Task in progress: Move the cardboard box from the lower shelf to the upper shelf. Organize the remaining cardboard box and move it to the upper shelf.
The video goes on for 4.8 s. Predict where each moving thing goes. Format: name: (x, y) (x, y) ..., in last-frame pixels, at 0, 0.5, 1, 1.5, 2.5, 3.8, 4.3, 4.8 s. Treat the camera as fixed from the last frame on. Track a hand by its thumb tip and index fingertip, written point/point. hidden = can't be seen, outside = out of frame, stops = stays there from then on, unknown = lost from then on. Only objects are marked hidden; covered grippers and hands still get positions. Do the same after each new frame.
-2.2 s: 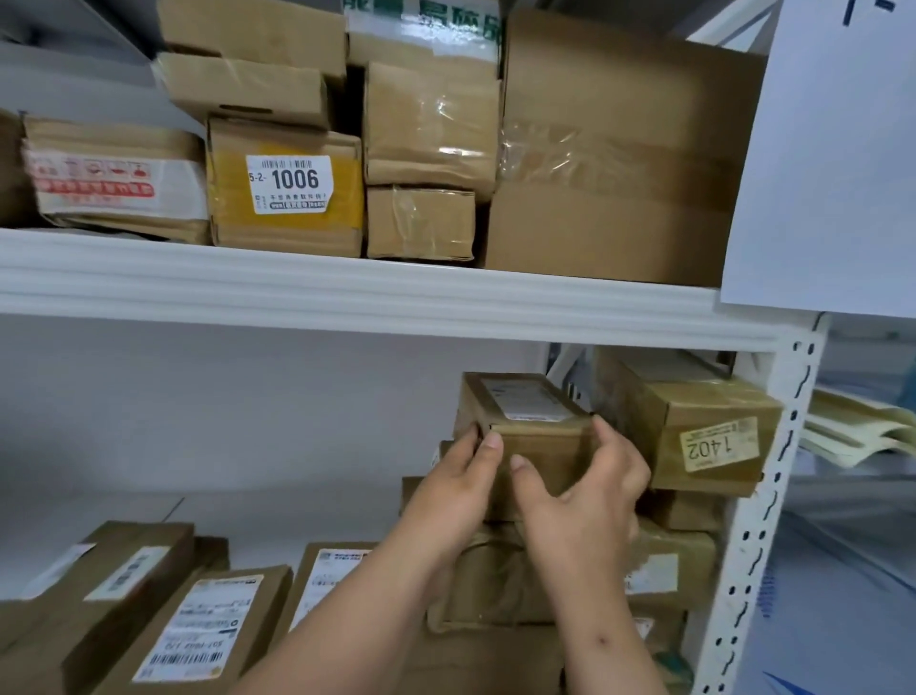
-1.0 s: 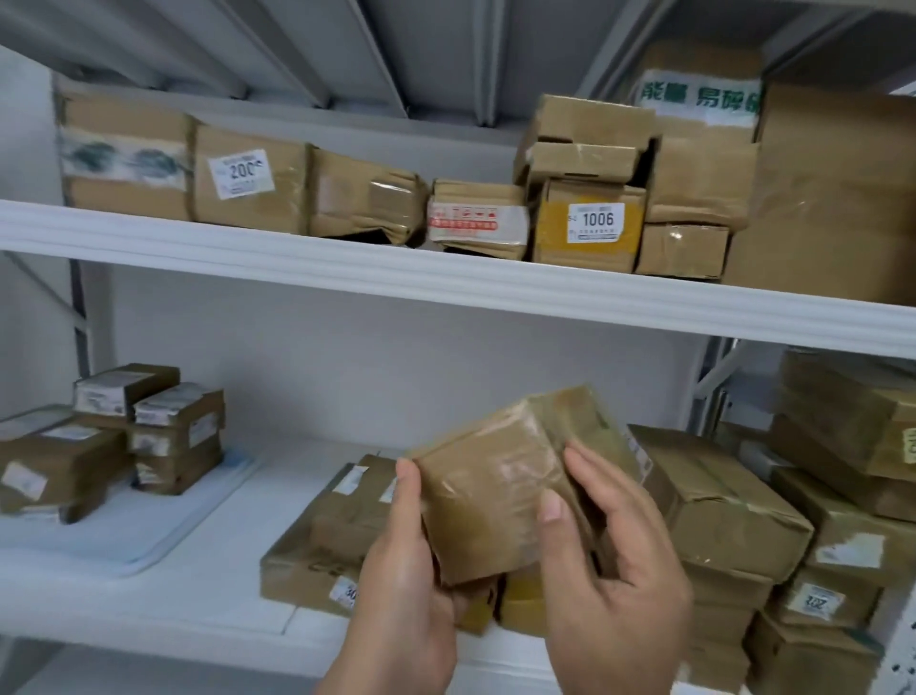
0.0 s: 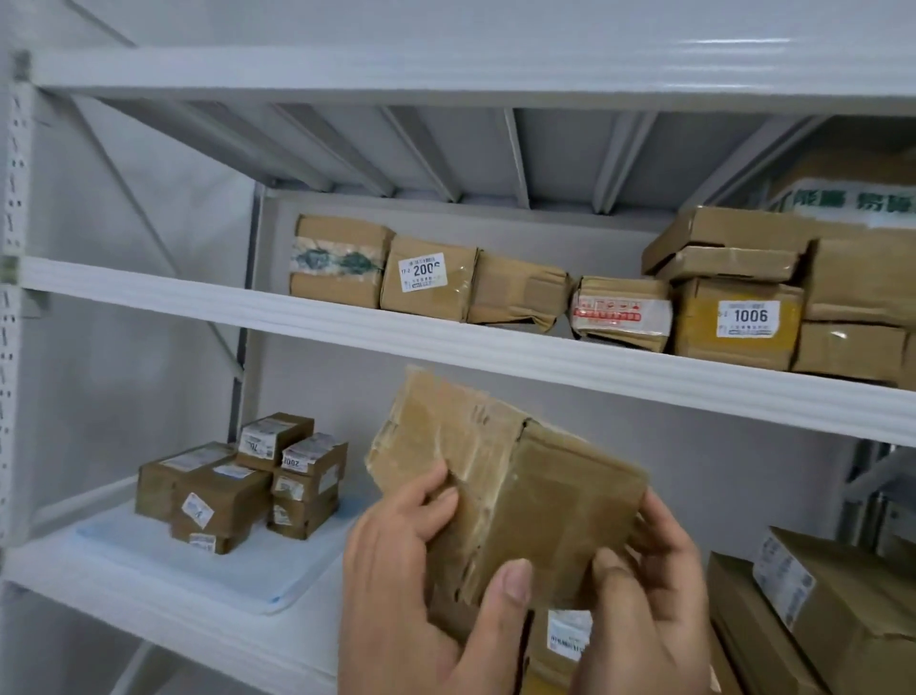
taped brown cardboard box: (504, 487) (606, 234) (620, 230) (623, 242) hidden (623, 240) stops
long box labeled 1402: outside outside outside outside outside hidden hidden (402, 397)
slim box with white label: outside outside outside outside outside outside (899, 502) (616, 368)
left hand: (539, 583)/(478, 497) (547, 290)/(509, 184) (588, 241)/(581, 174) (604, 249)/(572, 202) outside unknown
right hand: (581, 544)/(626, 489) (650, 288)/(738, 203) (639, 249)/(664, 205) (715, 318)/(714, 305) outside outside unknown

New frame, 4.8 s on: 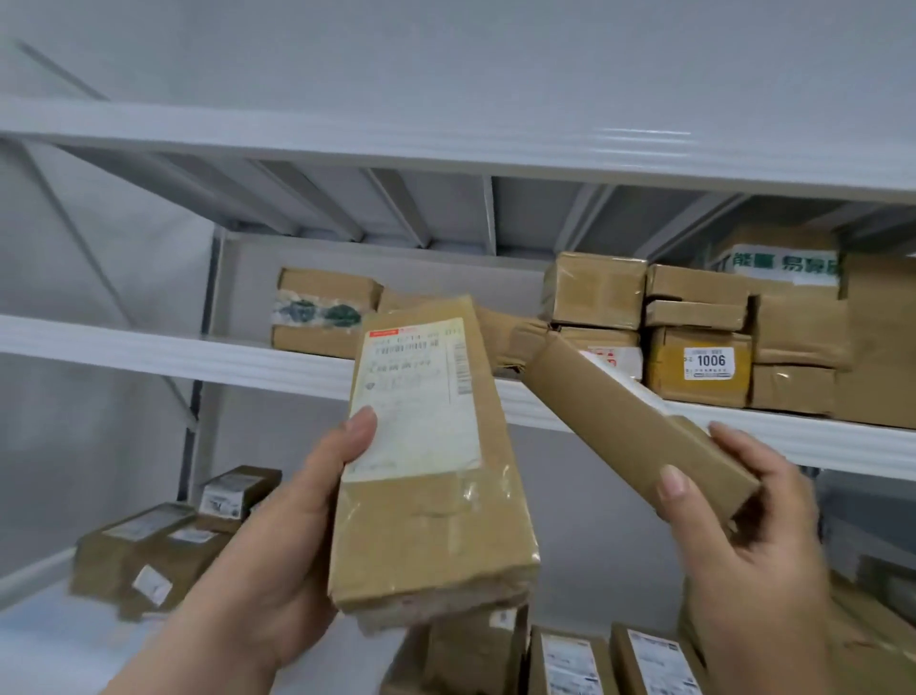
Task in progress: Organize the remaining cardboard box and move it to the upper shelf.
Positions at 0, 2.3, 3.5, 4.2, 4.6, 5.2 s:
long box labeled 1402: (429, 459) (35, 591) (69, 513) (141, 496) (143, 511) (143, 511)
slim box with white label: (637, 427) (197, 567) (154, 498) (174, 471) (169, 462) (157, 466)
left hand: (380, 428)/(437, 438) outside/(63, 565) (51, 488)/(72, 506) (144, 466)/(148, 486) (135, 465)/(152, 482) (107, 444)/(124, 447)
right hand: (668, 483)/(709, 424) (155, 650)/(216, 578) (122, 519)/(159, 490) (131, 489)/(169, 467) (118, 480)/(154, 456) (107, 475)/(155, 461)

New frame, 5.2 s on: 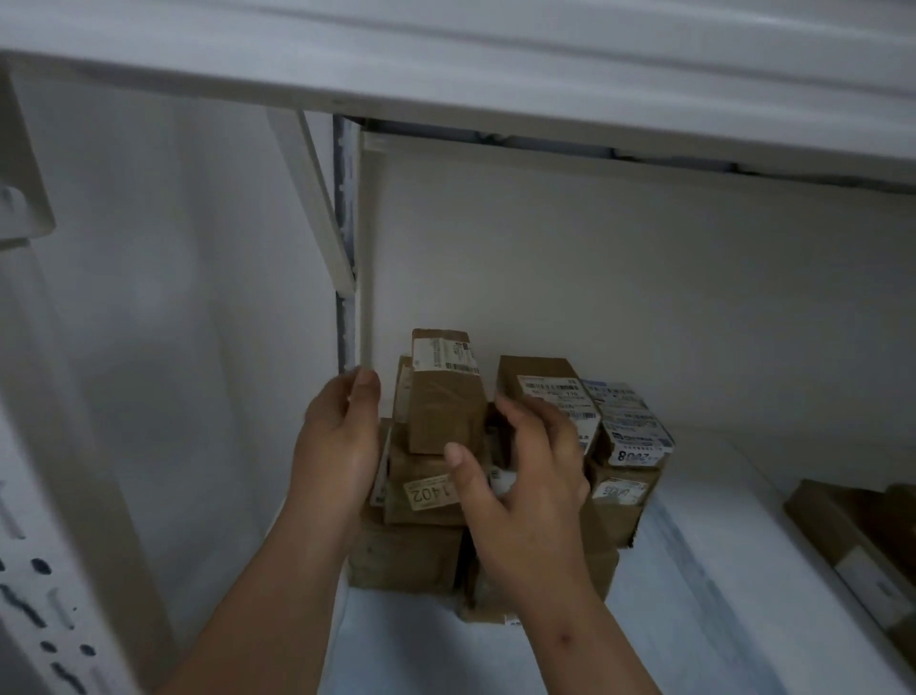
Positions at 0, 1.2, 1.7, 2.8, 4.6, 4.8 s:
Mi box with orange-edged label: hidden outside outside outside outside (915, 445)
left hand: (361, 365)/(361, 358) outside outside outside (867, 482)/(728, 474) (824, 436)/(720, 438)
right hand: (451, 448)/(489, 392) outside outside outside outside outside

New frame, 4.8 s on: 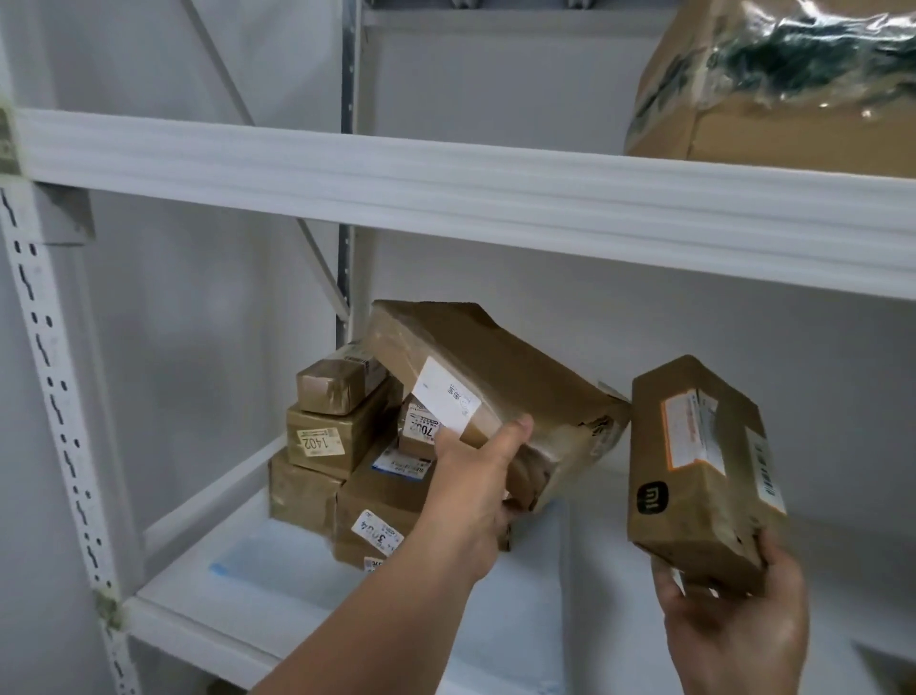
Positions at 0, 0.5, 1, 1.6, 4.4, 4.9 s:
Mi box with orange-edged label: (704, 470) (668, 422) (616, 494) (531, 613) hidden hidden
flat box labeled 3007: (494, 394) (464, 359) (430, 361) (352, 396) hidden hidden
left hand: (530, 417)/(489, 421) (512, 384)/(452, 377) (451, 401)/(419, 395) (370, 434)/(351, 425) unknown
right hand: (753, 525)/(735, 508) (700, 463)/(693, 445) (662, 520)/(643, 501) (574, 603)/(570, 615) unknown

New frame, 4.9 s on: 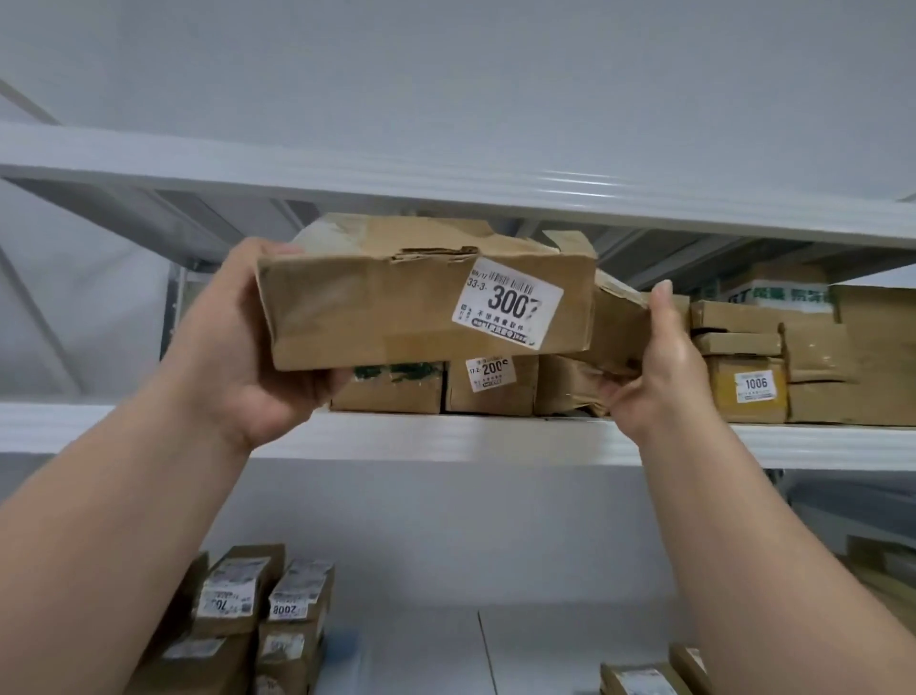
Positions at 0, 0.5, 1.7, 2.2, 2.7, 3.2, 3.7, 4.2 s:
Mi box with orange-edged label: (618, 322) (579, 315) (492, 375) hidden hidden hidden hidden hidden
flat box labeled 3007: (426, 294) (438, 283) (168, 694) outside (345, 648) (370, 582) (362, 582) (383, 589)
small box labeled 7002: (238, 588) (238, 588) (238, 588) (238, 588) (238, 588) (236, 572) (250, 576) (251, 566)
left hand: (311, 263)/(344, 260) (351, 257)/(374, 253) unknown
right hand: (653, 280)/(633, 307) (584, 313)/(621, 312) (379, 598)/(356, 560) outside outside/(420, 650) (401, 627)/(421, 611) (400, 618)/(413, 604) (421, 619)/(431, 608)

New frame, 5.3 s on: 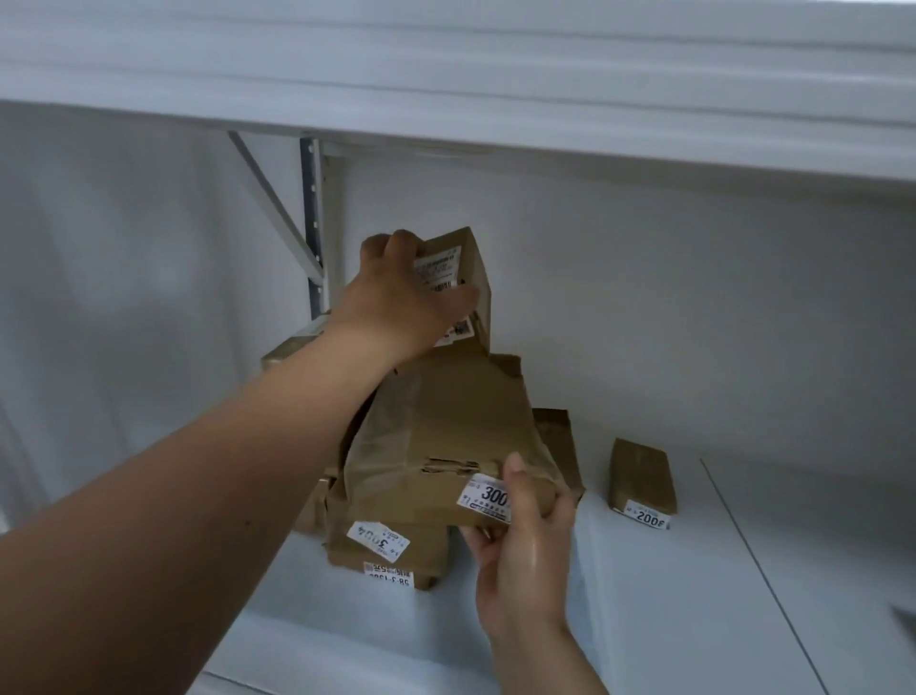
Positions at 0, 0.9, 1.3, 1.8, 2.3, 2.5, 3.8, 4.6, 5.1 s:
flat box labeled 3007: (451, 437) (381, 457) stops
small box labeled 7002: (447, 291) (438, 385) (416, 386) (389, 389) stops
small box labeled 2008: (643, 483) (643, 483) (643, 483) (643, 483) (643, 483) (643, 483) (650, 476) (589, 401) (563, 414)
small box labeled 1405: (558, 447) (558, 447) (558, 447) (568, 447) (562, 439) (547, 429) hidden hidden hidden
left hand: (471, 282)/(425, 241) (479, 400)/(435, 342) (517, 364)/(488, 306) (527, 372)/(508, 336) (550, 391)/(529, 357) (528, 385)/(508, 355) (606, 411)/(590, 382) (624, 467)/(603, 383) (558, 480)/(553, 431)
right hand: (505, 458)/(534, 452) (518, 473)/(505, 487) (555, 487)/(600, 475) (552, 477)/(568, 474) (518, 503)/(535, 462) (496, 495)/(508, 450) (627, 493)/(675, 493) (627, 439)/(578, 405) (597, 426)/(595, 413)

